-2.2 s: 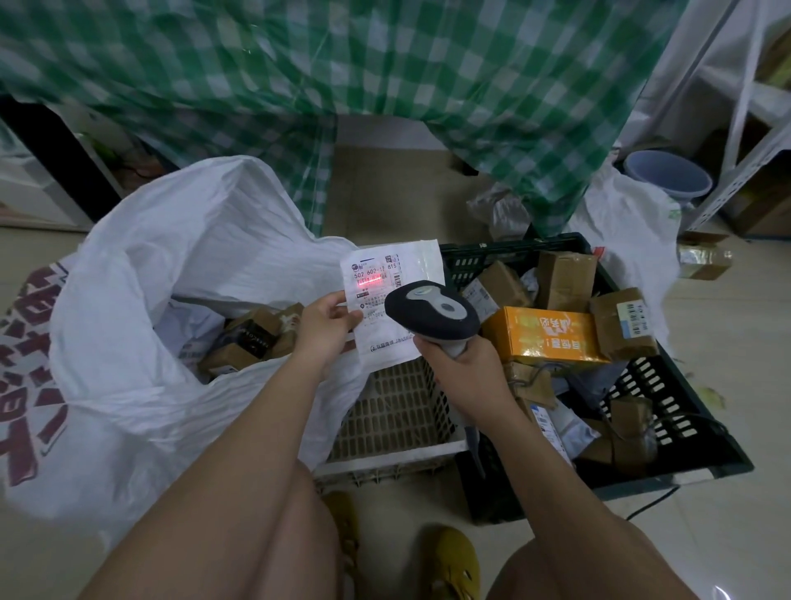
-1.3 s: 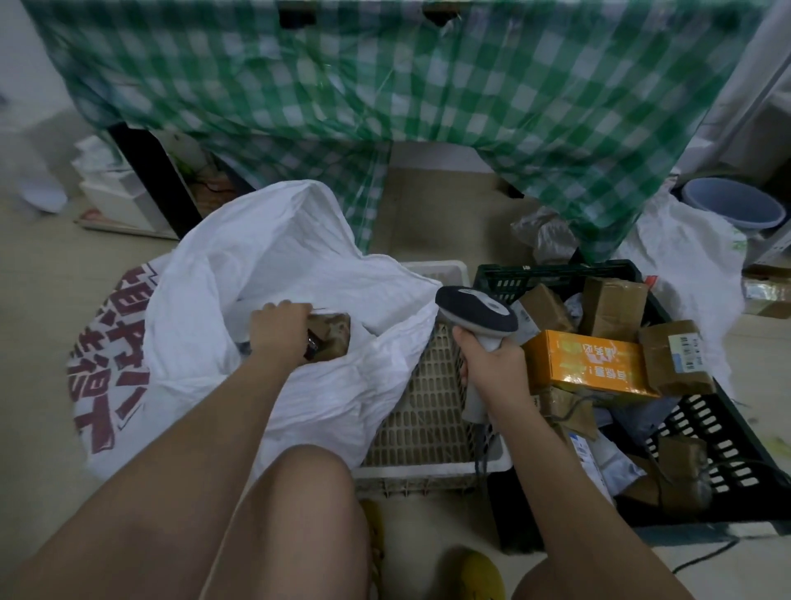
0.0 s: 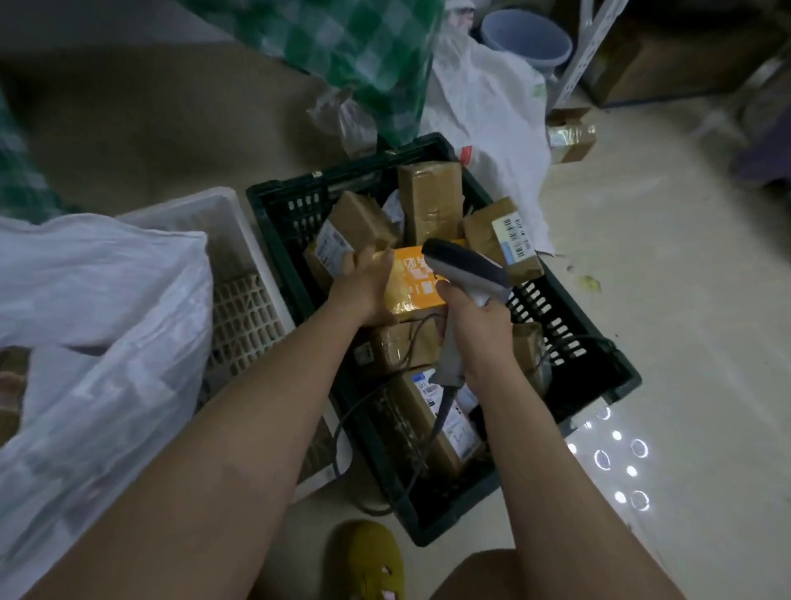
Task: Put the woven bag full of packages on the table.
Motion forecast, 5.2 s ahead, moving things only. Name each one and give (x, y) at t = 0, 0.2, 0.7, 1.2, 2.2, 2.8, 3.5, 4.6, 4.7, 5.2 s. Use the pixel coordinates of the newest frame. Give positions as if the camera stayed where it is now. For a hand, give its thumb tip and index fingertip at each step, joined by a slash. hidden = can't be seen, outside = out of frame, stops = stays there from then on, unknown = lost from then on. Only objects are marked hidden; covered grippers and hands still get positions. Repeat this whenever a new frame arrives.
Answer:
handheld barcode scanner: (466, 275) (470, 269) (428, 257) (359, 282) (335, 287) (323, 276) (254, 313) (269, 359) (272, 357) (293, 297)
orange and yellow box: (418, 280) (399, 274) (199, 379) (62, 490) (67, 430) outside outside outside outside outside
left hand: (405, 323)/(394, 249) (386, 309)/(375, 236) (230, 293)/(216, 280) (161, 348)/(166, 323) (141, 346)/(81, 315) (156, 361)/(96, 245) (130, 310)/(51, 272) (106, 306)/(62, 268) (105, 307)/(63, 270) (111, 312)/(68, 282)
right hand: (440, 285)/(445, 301) (443, 278)/(447, 289) (391, 271)/(395, 282) (342, 305)/(348, 309) (295, 315)/(329, 299) (296, 317)/(308, 300) (245, 352)/(259, 358) (274, 413)/(327, 427) (274, 409)/(324, 425) (274, 324)/(285, 321)

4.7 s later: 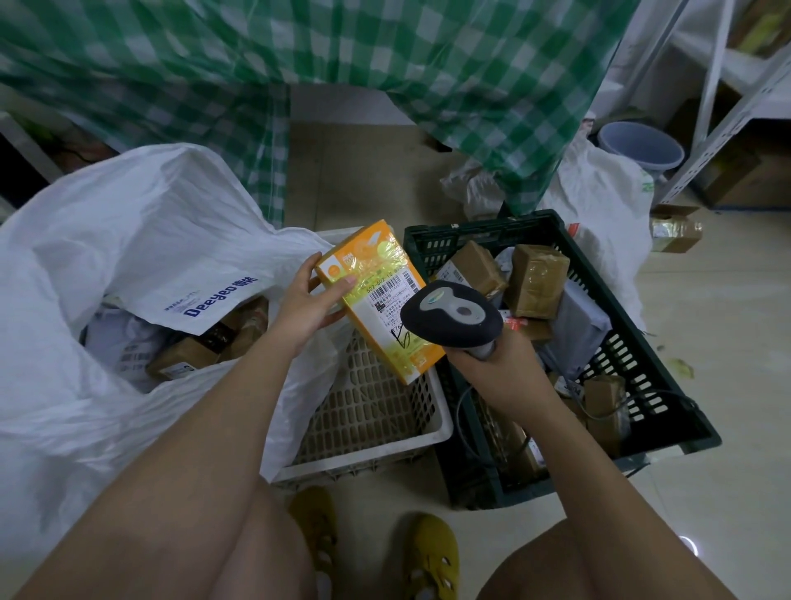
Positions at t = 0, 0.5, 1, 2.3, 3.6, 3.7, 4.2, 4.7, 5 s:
handheld barcode scanner: (452, 318) (462, 291) (436, 268) (331, 328) outside (265, 56) (458, 201) (589, 296) (565, 300)
white woven bag with red lettering: (148, 340) (148, 340) (148, 340) (157, 364) outside outside (4, 361) (145, 325) (145, 325)
orange and yellow box: (381, 299) (389, 303) (349, 277) (180, 286) hidden hidden hidden hidden hidden
left hand: (352, 276)/(323, 253) (357, 279)/(331, 260) (337, 239)/(287, 217) (204, 322)/(182, 274) outside (26, 223)/(1, 222) (194, 282)/(211, 236) (455, 305)/(457, 286) (496, 355)/(488, 336)
right hand: (448, 347)/(473, 368) (444, 306)/(453, 305) (416, 284)/(428, 272) (316, 368)/(336, 345) (183, 104)/(239, 45) (215, 163)/(267, 117) (416, 259)/(439, 243) (558, 314)/(573, 299) (546, 318)/(551, 311)

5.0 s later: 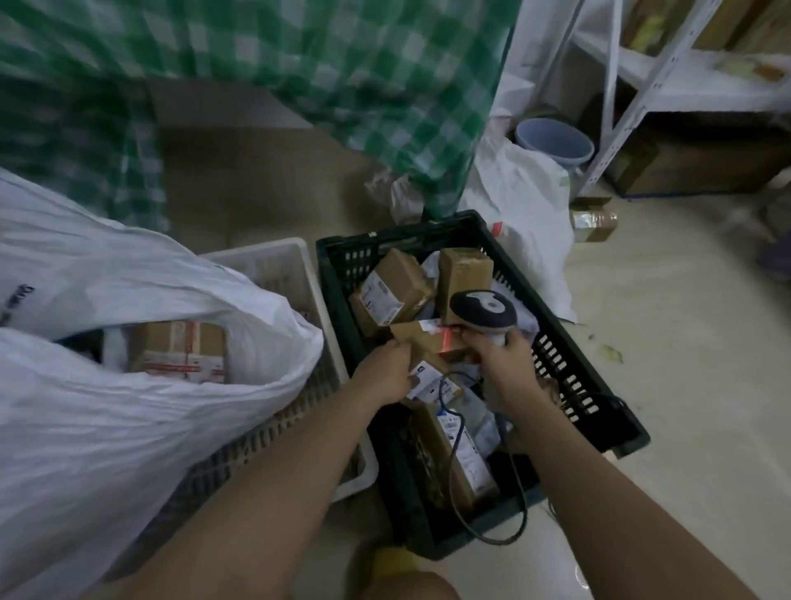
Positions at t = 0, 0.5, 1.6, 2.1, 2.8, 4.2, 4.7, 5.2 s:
handheld barcode scanner: (483, 313) (472, 315) (374, 269) (330, 289) (291, 323) (256, 321) (217, 283) (166, 238)
white woven bag with red lettering: (111, 384) (111, 384) (111, 384) (111, 384) (111, 384) outside outside outside
small brown box with white label: (426, 377) (423, 359) (277, 309) (265, 323) (254, 314) (53, 405) (3, 409) (3, 409)
left hand: (420, 378)/(413, 355) (433, 376)/(414, 340) (267, 318)/(240, 322) (266, 356)/(230, 310) (257, 347)/(220, 302) (48, 399)/(32, 361) (35, 442)/outside outside
right hand: (465, 334)/(470, 326) (455, 333)/(459, 331) (327, 296)/(363, 268) (307, 311)/(320, 304) (280, 357)/(283, 365) (227, 349)/(264, 324) (209, 317)/(211, 304) (142, 303)/(152, 262)

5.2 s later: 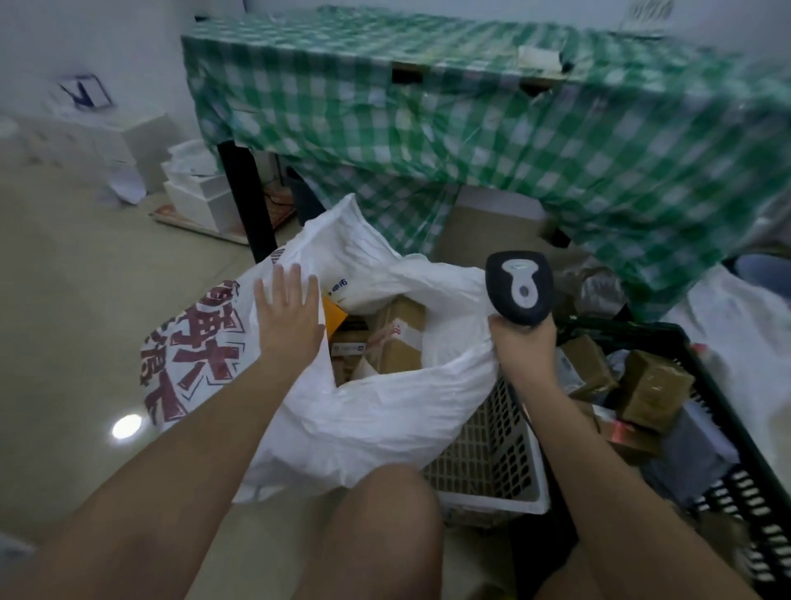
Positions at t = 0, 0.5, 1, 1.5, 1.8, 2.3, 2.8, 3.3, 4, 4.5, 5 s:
handheld barcode scanner: (519, 288) (487, 260) (434, 199) (513, 316) (647, 373) (708, 433) (712, 461) (748, 457) (738, 329) (700, 241) (697, 315)
white woven bag with red lettering: (334, 365) (328, 362) (246, 360) (268, 380) (264, 343) stops
brown box marked 3-1: hidden hidden hidden hidden (625, 523) (625, 523) (615, 542) (658, 478) (621, 354) (576, 266) (562, 308)
left hand: (318, 326)/(306, 278) (299, 272)/(293, 281) outside/(12, 132) (319, 255)/(331, 204) (550, 313)/(566, 287) (618, 459)/(611, 459) (630, 505)/(605, 471) (665, 460)/(622, 422) (590, 307)/(530, 259) (529, 281)/(486, 198) (531, 322)/(487, 233)
right hand: (493, 318)/(501, 298) (460, 283)/(473, 270) (417, 244)/(435, 205) (490, 355)/(504, 333) (618, 397)/(629, 379) (685, 447)/(689, 450) (685, 477)/(698, 470) (716, 467)/(731, 469) (666, 341)/(707, 323) (619, 259)/(649, 247) (648, 336)/(666, 322)

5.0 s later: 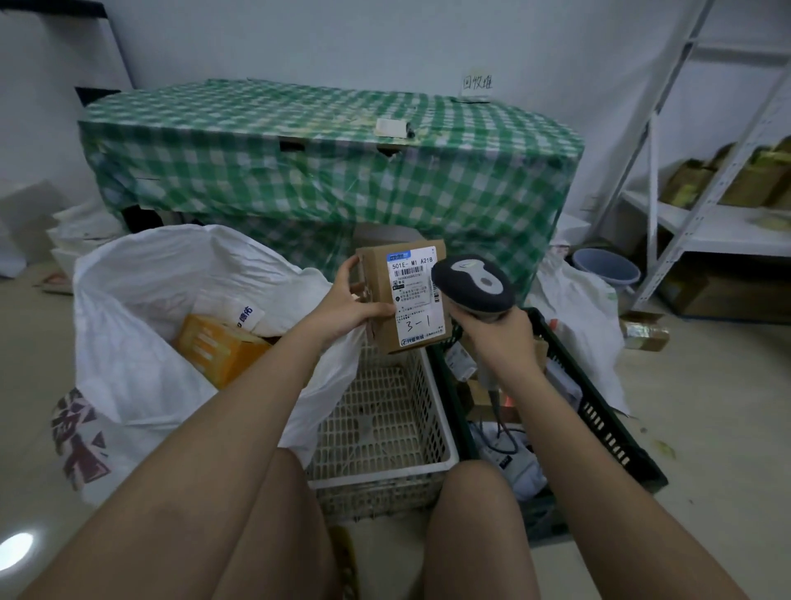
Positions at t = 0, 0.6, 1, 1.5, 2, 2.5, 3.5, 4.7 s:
handheld barcode scanner: (475, 287) (465, 318) (471, 316) (472, 279) (382, 274) (414, 291) (565, 346) (539, 312)
white woven bag with red lettering: (198, 365) (198, 365) (198, 365) (198, 365) (237, 384) (220, 361) stops
brown box marked 3-1: (405, 297) (412, 300) (413, 299) (387, 247) (248, 281) (286, 377) stops
brown box marked 4-3: (529, 357) (529, 357) (529, 357) (529, 357) (529, 357) (529, 357) (528, 355) (463, 304)
left hand: (395, 311)/(361, 257) (402, 315)/(369, 261) (402, 316)/(369, 262) (380, 266)/(332, 221) (258, 293)/(215, 226) (344, 288)/(343, 269) (526, 350)/(521, 332) (432, 297)/(410, 280)
right hand: (452, 304)/(464, 295) (451, 344)/(463, 354) (453, 340)/(461, 343) (446, 293)/(458, 285) (369, 291)/(378, 294) (397, 310)/(407, 311) (548, 349)/(551, 351) (507, 310)/(523, 309)

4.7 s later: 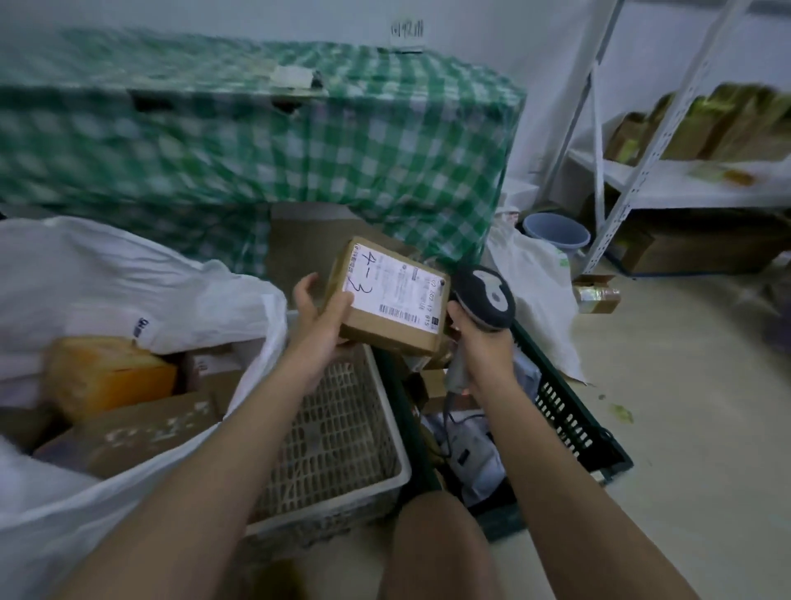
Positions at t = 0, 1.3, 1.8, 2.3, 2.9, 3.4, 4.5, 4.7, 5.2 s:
handheld barcode scanner: (483, 298) (430, 253) (387, 259) (352, 300) (357, 259) (280, 289) (490, 326) (483, 329) (471, 330)
white woven bag with red lettering: (117, 384) (117, 384) (117, 384) (117, 384) (117, 384) (130, 414) (235, 362) hidden hidden
brown box marked 4-3: (389, 297) (353, 346) (269, 269) (277, 270) (140, 176) (100, 415) hidden hidden hidden
left hand: (346, 293)/(319, 272) (327, 354)/(326, 348) (267, 294)/(253, 274) (274, 296)/(254, 267) (138, 221)/(130, 205) (105, 354)/(76, 303) (439, 343)/(432, 335) (445, 343)/(441, 321) (448, 353)/(426, 319)
right hand: (443, 300)/(465, 295) (392, 283)/(412, 261) (353, 292)/(374, 262) (332, 345)/(345, 357) (315, 282)/(347, 268) (265, 329)/(279, 316) (474, 340)/(474, 344) (466, 339)/(467, 343) (452, 337)/(459, 337)

